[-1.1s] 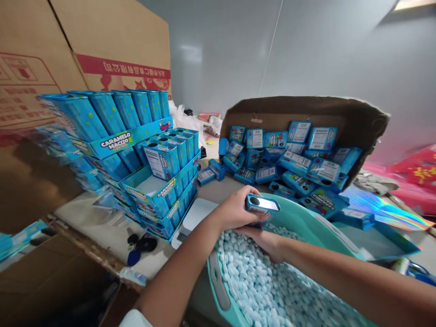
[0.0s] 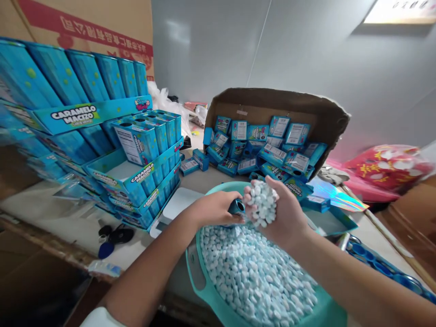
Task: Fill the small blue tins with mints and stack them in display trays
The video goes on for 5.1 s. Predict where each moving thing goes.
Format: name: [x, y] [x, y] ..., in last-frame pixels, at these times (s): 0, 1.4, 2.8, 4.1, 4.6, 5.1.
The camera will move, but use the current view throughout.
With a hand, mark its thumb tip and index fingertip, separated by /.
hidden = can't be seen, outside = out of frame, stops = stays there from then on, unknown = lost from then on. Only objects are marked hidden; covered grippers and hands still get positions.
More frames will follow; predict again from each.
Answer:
small blue mint tin: [237, 208] [238, 211] [241, 196] [235, 195] [244, 202] [237, 197]
handful of mints: [261, 203] [252, 194] hidden hidden hidden hidden
left hand: [245, 221]/[244, 205] [247, 223]/[250, 202] [248, 206]/[243, 190] [243, 203]/[241, 192] [243, 208]/[236, 193] [242, 206]/[234, 173]
right hand: [263, 179]/[254, 183] [259, 173]/[254, 182] [262, 174]/[253, 174] [245, 197]/[233, 194] unknown

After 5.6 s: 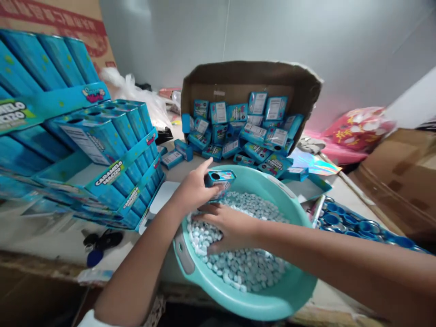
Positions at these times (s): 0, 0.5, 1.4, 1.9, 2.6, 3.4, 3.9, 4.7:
small blue mint tin: [220, 180] [219, 178] [218, 192] [219, 192] [219, 187] [216, 176] [214, 182] [209, 171]
left hand: [224, 185]/[214, 158] [223, 184]/[218, 170] [225, 204]/[227, 194] [227, 203]/[228, 190] [226, 196]/[229, 183] [223, 183]/[222, 169] [226, 190]/[227, 179] [213, 167]/[204, 156]
right hand: [208, 253]/[192, 217] [211, 232]/[205, 220] [226, 158]/[233, 162] [225, 158]/[228, 162] [226, 146]/[216, 163] [227, 168]/[221, 168] [219, 176]/[214, 180] [210, 221]/[216, 211]

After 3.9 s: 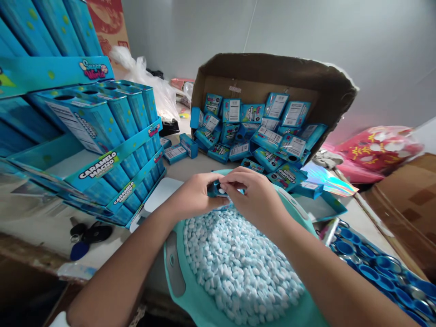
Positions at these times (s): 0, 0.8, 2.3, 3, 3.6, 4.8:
small blue mint tin: [218, 189] [213, 175] [221, 200] [225, 192] [220, 190] [221, 188]
left hand: [230, 201]/[233, 187] [219, 172]/[210, 157] [233, 216]/[238, 190] [232, 202]/[234, 179] [230, 201]/[228, 166] [232, 196]/[227, 167]
right hand: [225, 183]/[218, 188] [208, 232]/[215, 220] [229, 166]/[228, 180] [247, 156]/[225, 178] [225, 183]/[221, 188] [228, 181]/[222, 182]

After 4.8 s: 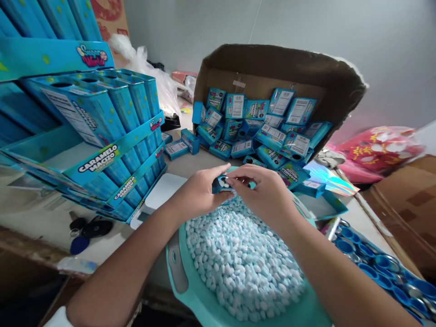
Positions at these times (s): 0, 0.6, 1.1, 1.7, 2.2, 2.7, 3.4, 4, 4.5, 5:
small blue mint tin: [225, 184] [223, 186] [228, 175] [167, 184] [165, 184] [165, 184] [211, 155] [231, 154] [231, 160] [224, 153]
left hand: [236, 193]/[232, 164] [236, 195]/[238, 168] [234, 182]/[230, 157] [173, 187]/[162, 180] [144, 185]/[147, 169] [106, 203]/[111, 178] [199, 175]/[228, 167] [221, 171]/[244, 168] [218, 179]/[242, 181] [215, 178]/[239, 179]
right hand: [232, 178]/[226, 179] [230, 181]/[225, 188] [249, 154]/[246, 155] [210, 234]/[209, 218] [214, 238]/[213, 230] [222, 216]/[226, 219] [235, 165]/[218, 176] [246, 162]/[235, 170] stops

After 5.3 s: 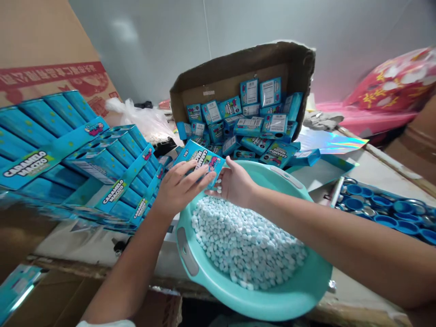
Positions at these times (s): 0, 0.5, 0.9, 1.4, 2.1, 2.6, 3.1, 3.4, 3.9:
small blue mint tin: [201, 163] [198, 165] [201, 167] [194, 165] [169, 197] stops
left hand: [202, 182]/[215, 176] [197, 182]/[211, 176] [199, 183]/[213, 176] [194, 180]/[207, 170] [173, 201]/[156, 193] [212, 260]/[206, 240] [193, 229]/[199, 220] [190, 215]/[192, 214] [213, 192]/[215, 177]
right hand: [225, 157]/[215, 170] [223, 159]/[211, 171] [222, 158]/[208, 171] [224, 157]/[208, 172] [216, 224]/[212, 216] [223, 215]/[226, 217] [236, 227]/[234, 222] stops

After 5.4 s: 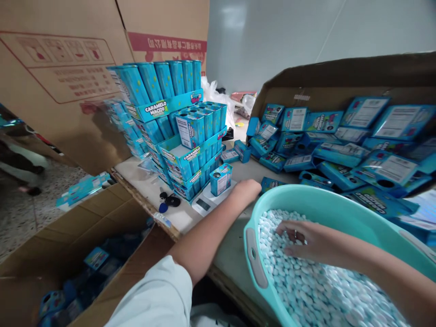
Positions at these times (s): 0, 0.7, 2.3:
left hand: [258, 195]/[256, 193] [254, 178]/[261, 173] unknown
right hand: [285, 249]/[279, 239] [283, 247]/[279, 238] [296, 239]/[297, 233]

